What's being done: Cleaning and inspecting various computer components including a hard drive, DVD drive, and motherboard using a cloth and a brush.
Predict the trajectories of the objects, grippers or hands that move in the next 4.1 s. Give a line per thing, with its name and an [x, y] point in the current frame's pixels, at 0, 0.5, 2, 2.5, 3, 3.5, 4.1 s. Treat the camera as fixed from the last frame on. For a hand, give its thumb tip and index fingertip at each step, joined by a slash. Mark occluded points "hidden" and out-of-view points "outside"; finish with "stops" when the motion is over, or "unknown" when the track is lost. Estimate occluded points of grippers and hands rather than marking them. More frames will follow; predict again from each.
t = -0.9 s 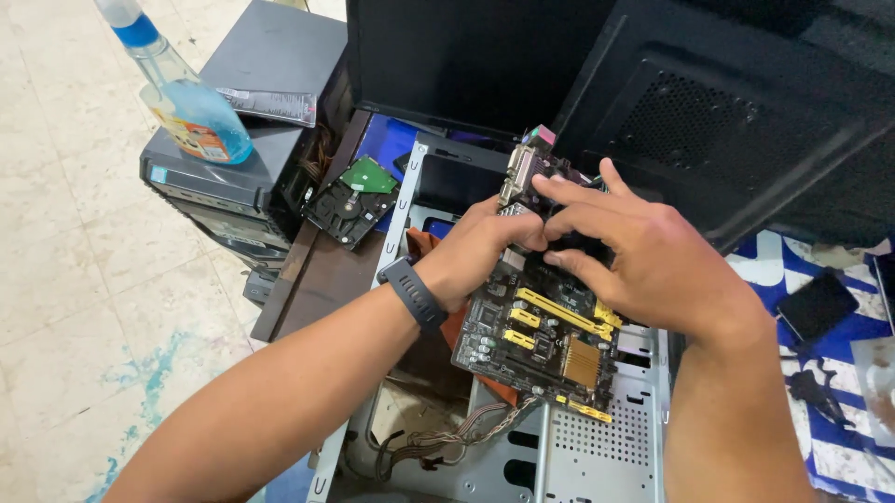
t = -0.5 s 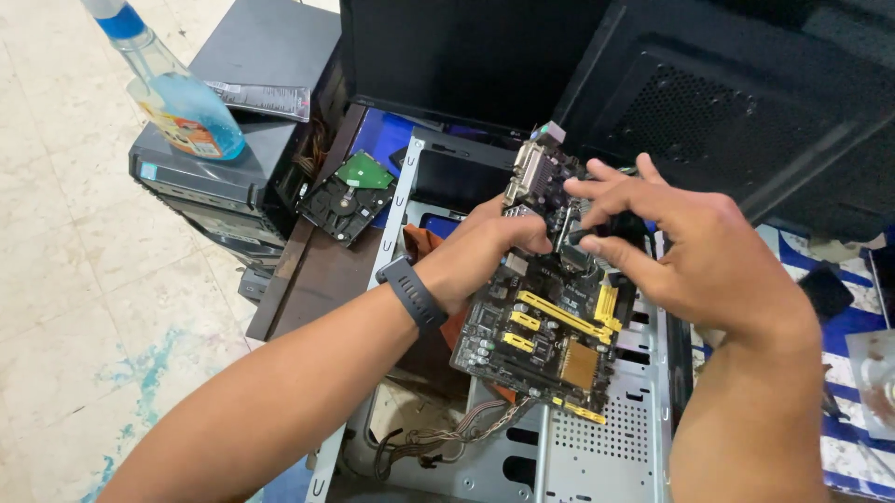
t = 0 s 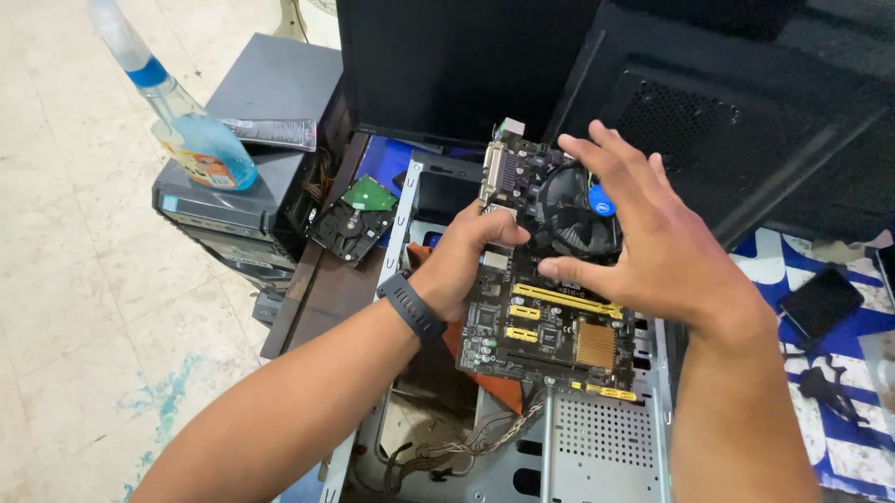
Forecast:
black and yellow ASUS motherboard: [555, 268] [549, 247] [575, 152] [578, 158] [561, 166] [567, 145] [548, 127]
round CPU cooler fan with heatsink: [582, 212] [681, 139] outside outside [872, 457] [884, 470] hidden
blue-handled paint brush: hidden hidden [754, 369] [754, 369] [754, 369] [754, 369] [781, 346]
left hand: [520, 232]/[526, 215] [512, 230]/[514, 201] [517, 158]/[525, 126] [511, 164]/[511, 167] [497, 162]/[491, 178] [512, 155]/[521, 122] [511, 147]/[497, 135]
right hand: [547, 266]/[563, 142] [686, 160]/[701, 86] outside outside outside [770, 401]/[785, 391] [804, 380]/[813, 380]

